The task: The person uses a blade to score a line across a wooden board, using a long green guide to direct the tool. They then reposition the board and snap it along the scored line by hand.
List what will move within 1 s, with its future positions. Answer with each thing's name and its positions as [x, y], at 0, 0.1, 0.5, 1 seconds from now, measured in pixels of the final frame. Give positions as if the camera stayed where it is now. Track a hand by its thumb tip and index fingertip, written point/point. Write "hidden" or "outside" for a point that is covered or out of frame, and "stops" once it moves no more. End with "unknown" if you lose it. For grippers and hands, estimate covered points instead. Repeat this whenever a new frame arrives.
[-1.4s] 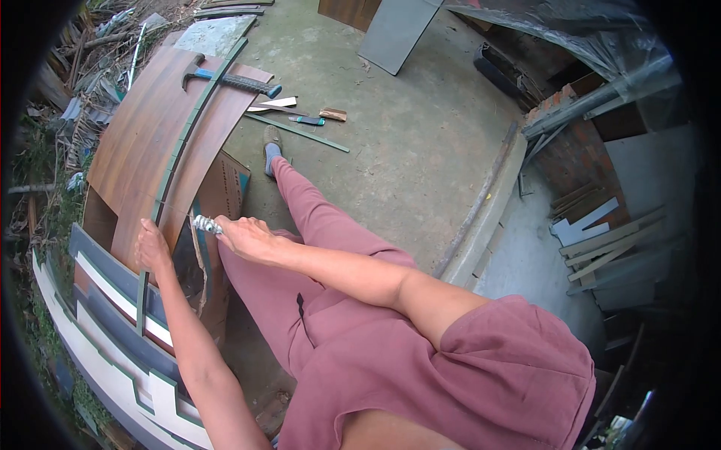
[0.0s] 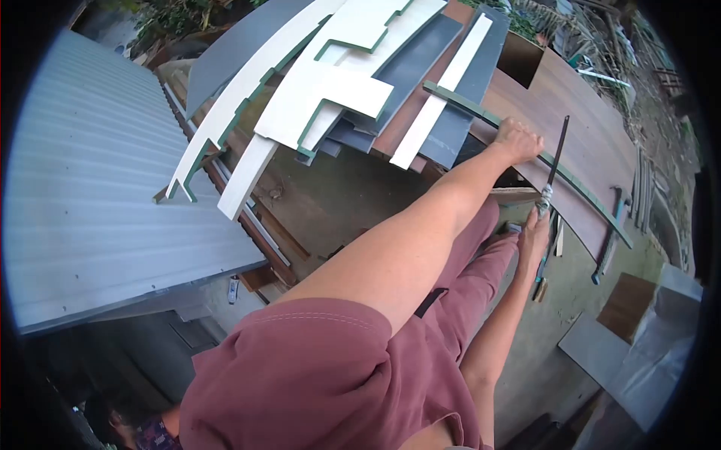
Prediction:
right hand: [534, 208]/[537, 209] [522, 228]/[524, 228] [530, 210]/[534, 211] [528, 214]/[529, 213]

